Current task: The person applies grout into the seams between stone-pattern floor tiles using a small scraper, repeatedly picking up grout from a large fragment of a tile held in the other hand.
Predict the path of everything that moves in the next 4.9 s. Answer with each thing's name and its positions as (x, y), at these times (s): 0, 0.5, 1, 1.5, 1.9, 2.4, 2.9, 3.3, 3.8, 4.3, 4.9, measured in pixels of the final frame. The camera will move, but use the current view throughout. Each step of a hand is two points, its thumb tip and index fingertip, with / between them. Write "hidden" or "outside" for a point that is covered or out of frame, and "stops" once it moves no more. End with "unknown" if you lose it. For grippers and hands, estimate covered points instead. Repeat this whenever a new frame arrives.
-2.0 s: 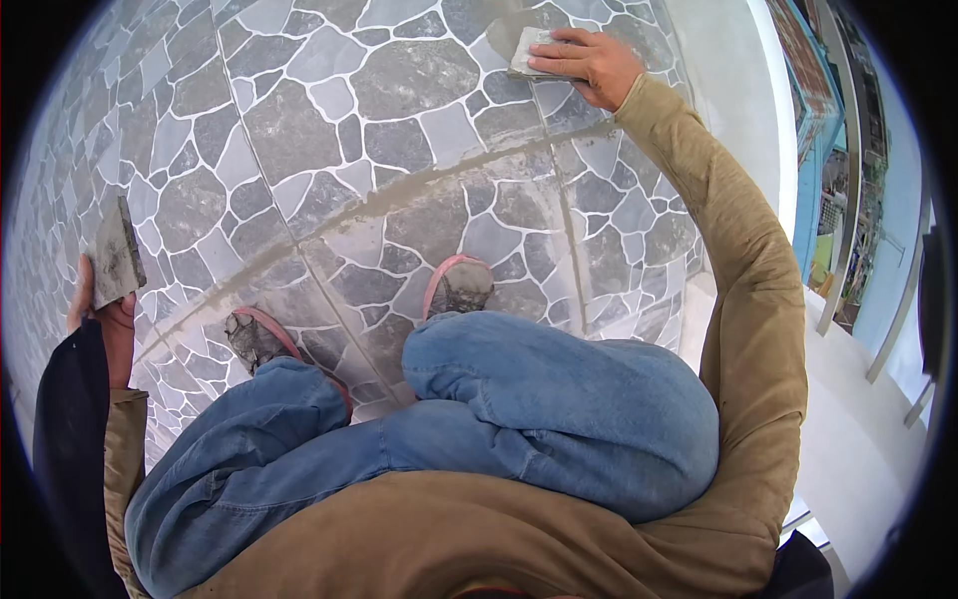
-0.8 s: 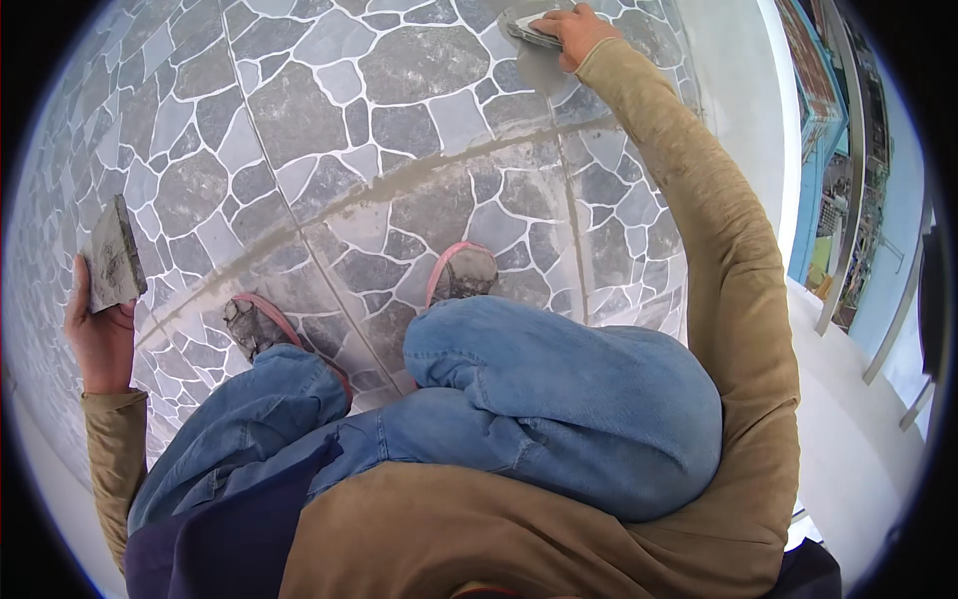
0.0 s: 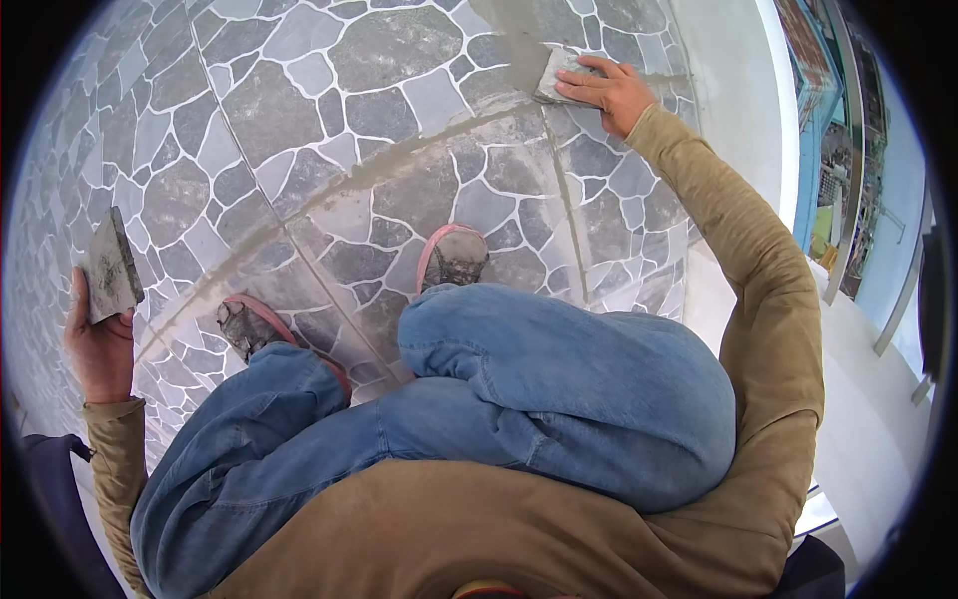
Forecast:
grout-covered tile fragment: (112, 268) (126, 256) (124, 253) (150, 247) (218, 181) (277, 138) (177, 116) (207, 120) (230, 128) (189, 105) (217, 152)
small grout scraper: (564, 76) (539, 83) (572, 121) (549, 124) (533, 128) (328, 138) (361, 50) (341, 67) (347, 52) (394, 141) (544, 6)
left hand: (83, 289)/(92, 255) (95, 267)/(110, 240) (89, 264)/(108, 233) (100, 230)/(137, 213) (175, 171)/(212, 162) (230, 135)/(279, 125) (117, 131)/(176, 96) (153, 122)/(206, 105) (174, 115)/(221, 103) (132, 105)/(175, 65) (172, 142)/(204, 104)
right hand: (608, 98)/(561, 82) (573, 114)/(537, 86) (598, 148)/(563, 115) (585, 134)/(554, 102) (554, 149)/(541, 117) (377, 174)/(310, 108) (432, 74)/(351, 23) (395, 117)/(362, 50) (401, 70)/(380, 21) (435, 90)/(376, 62) outside

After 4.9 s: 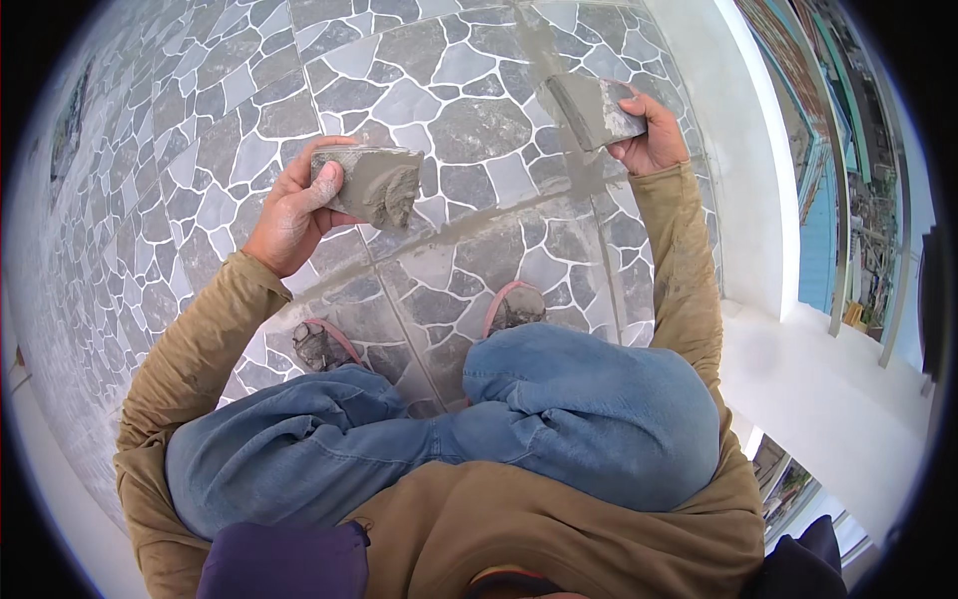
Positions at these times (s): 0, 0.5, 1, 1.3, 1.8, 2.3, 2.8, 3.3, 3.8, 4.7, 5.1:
grout-covered tile fragment: (368, 183) (291, 144) (297, 138) (275, 143) (256, 171) (278, 125) (281, 118) (251, 129) (279, 100) (266, 190) (171, 299)
small grout scraper: (596, 111) (545, 6) (584, 105) (612, 166) (595, 171) (578, 177) (598, 180) (617, 183) (510, 226) (302, 195) (301, 63)
left hand: (336, 161)/(358, 142) (259, 132)/(278, 118) (267, 126)/(287, 117) (241, 130)/(263, 118) (222, 163)/(240, 149) (242, 123)/(268, 115) (242, 118)/(270, 113) (222, 133)/(246, 127) (246, 98)/(273, 91) (232, 165)/(260, 165) (142, 301)/(163, 285)
right hand: (629, 103)/(605, 87) (569, 30)/(547, 9) (612, 118)/(586, 94) (636, 172)/(611, 159) (553, 54)/(531, 38) (606, 195)/(571, 169) (586, 105)/(561, 81) (631, 203)/(619, 170) (525, 248)/(516, 210) (357, 197)/(296, 198) (334, 46)/(296, 64)

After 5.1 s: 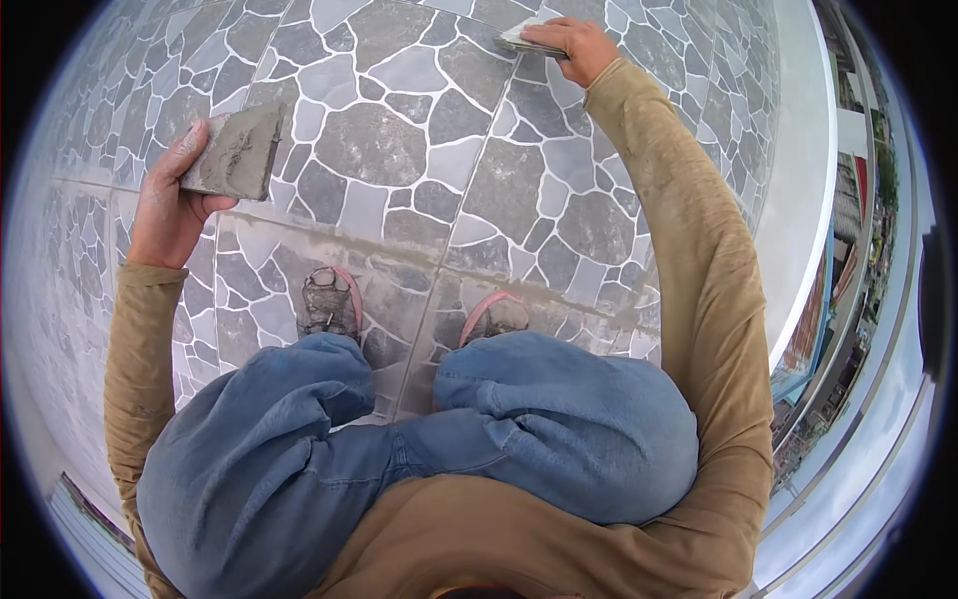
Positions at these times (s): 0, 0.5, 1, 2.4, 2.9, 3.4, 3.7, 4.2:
grout-covered tile fragment: (235, 153) (190, 255) (221, 285) (214, 315) (208, 317) (234, 304) (241, 283) (255, 230)
small grout scraper: (530, 39) (511, 80) (518, 68) (511, 94) (529, 38) (482, 190) (496, 159) (517, 80)
left hand: (201, 127)/(235, 125) (146, 222)/(182, 206) (175, 255)/(212, 239) (163, 288)/(198, 266) (154, 291)/(192, 267) (179, 267)/(222, 248) (188, 246)/(232, 230) (218, 201)/(252, 199)
right hand: (566, 55)/(527, 36) (550, 109)/(511, 85) (547, 88)/(524, 62) (549, 127)/(511, 100) (543, 44)/(534, 37) (514, 199)/(484, 175) (537, 178)/(492, 164) (549, 102)/(533, 70)

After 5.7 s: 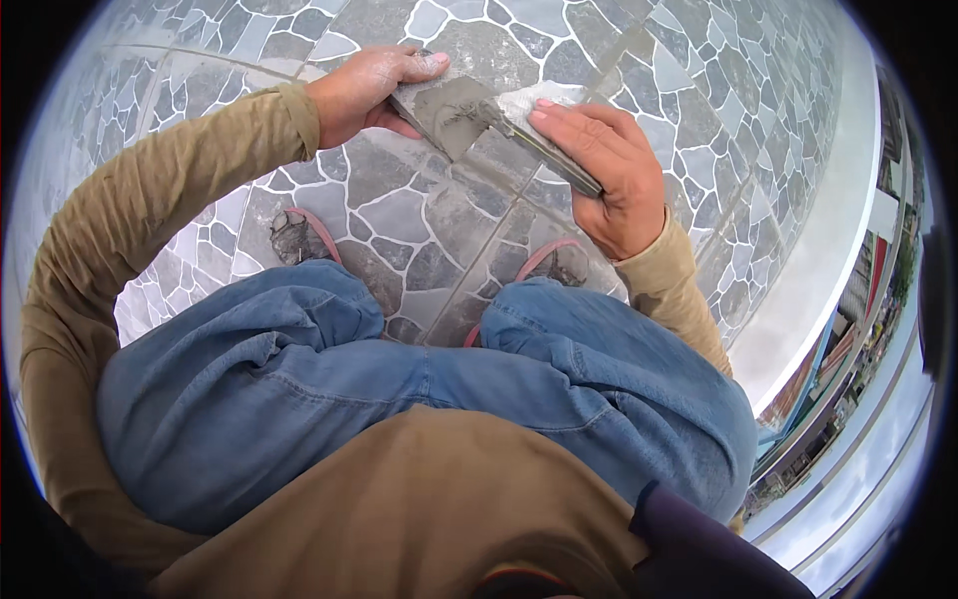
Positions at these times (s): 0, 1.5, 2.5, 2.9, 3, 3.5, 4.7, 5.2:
grout-covered tile fragment: (446, 111) (352, 70) (347, 80) (365, 75) (354, 72) (342, 67) (466, 97) (457, 66)
small grout scraper: (539, 132) (591, 124) (566, 165) (549, 187) (542, 178) (594, 119) (538, 132) (595, 114)
left hand: (446, 54)/(449, 71) (323, 42)/(346, 58) (325, 45)/(351, 60) (342, 39)/(364, 56) (333, 38)/(355, 55) (326, 37)/(342, 53) (432, 57)/(462, 69) (429, 24)/(455, 47)
right hand: (589, 172)/(553, 120) (610, 158)/(590, 121) (588, 205)/(557, 163) (564, 220)/(541, 181) (559, 215)/(537, 179) (610, 147)/(595, 106) (537, 177)/(526, 134) (620, 147)/(609, 120)

